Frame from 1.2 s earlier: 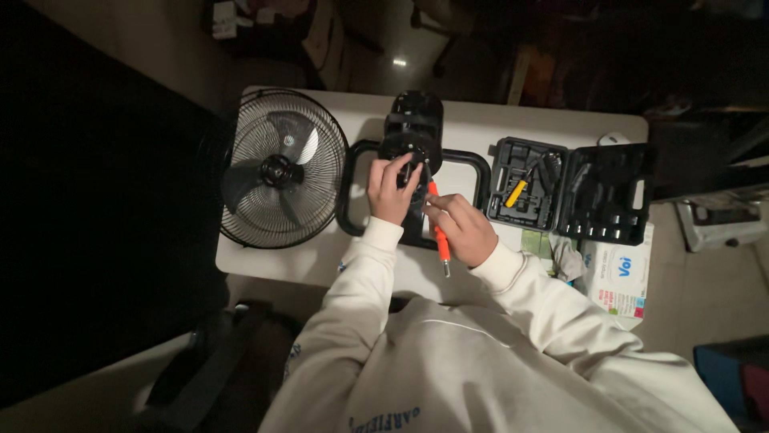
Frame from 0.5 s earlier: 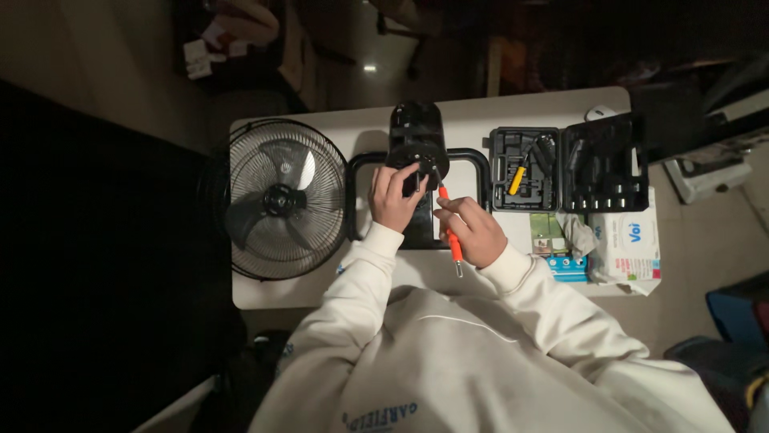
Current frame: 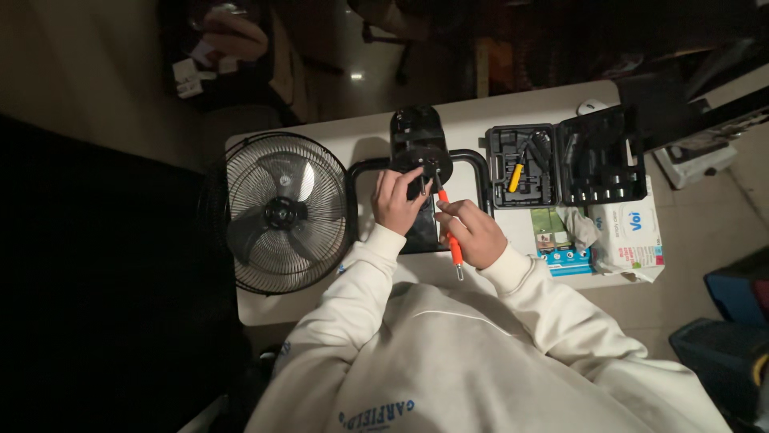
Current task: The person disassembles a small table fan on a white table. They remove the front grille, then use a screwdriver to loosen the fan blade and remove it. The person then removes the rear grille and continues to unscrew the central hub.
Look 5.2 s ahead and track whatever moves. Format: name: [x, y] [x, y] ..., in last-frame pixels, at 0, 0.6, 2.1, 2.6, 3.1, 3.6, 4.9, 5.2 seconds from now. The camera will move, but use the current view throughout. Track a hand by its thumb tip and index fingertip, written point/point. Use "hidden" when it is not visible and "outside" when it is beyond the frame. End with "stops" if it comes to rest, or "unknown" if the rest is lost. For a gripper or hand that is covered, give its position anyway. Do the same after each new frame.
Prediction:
left hand: [429, 182]/[419, 168] [427, 182]/[418, 170] [427, 183]/[418, 172] [427, 183]/[418, 172] [437, 214]/[444, 197] [436, 218]/[446, 202] [441, 204]/[438, 198] [425, 188]/[427, 172]
right hand: [446, 233]/[439, 213] [449, 232]/[440, 213] [446, 234]/[434, 220] [445, 235]/[436, 222] [446, 234]/[437, 219] [446, 254]/[430, 238] [446, 238]/[434, 220] [447, 240]/[437, 225]

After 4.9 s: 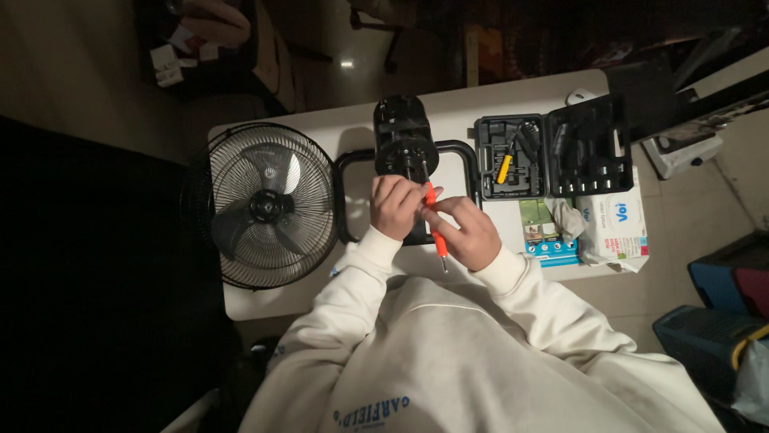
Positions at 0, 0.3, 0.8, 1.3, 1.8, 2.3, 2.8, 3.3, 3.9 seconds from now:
orange-handled screwdriver: [435, 219] [437, 220] [440, 219] [438, 219] [445, 210] [446, 207] [440, 207] [439, 207] [448, 202]
left hand: [432, 193]/[428, 187] [415, 176]/[417, 160] [418, 178]/[427, 163] [427, 167]/[423, 163] [420, 169]/[424, 159] [421, 168]/[428, 156] [428, 163]/[420, 162] [413, 169]/[419, 155] [419, 166]/[420, 158]
right hand: [436, 227]/[425, 209] [437, 230]/[428, 214] [428, 220]/[428, 203] [425, 215]/[425, 200] [443, 216]/[430, 199] [441, 210]/[432, 192] [434, 212]/[427, 197] [437, 213]/[425, 195] [438, 202]/[438, 191]

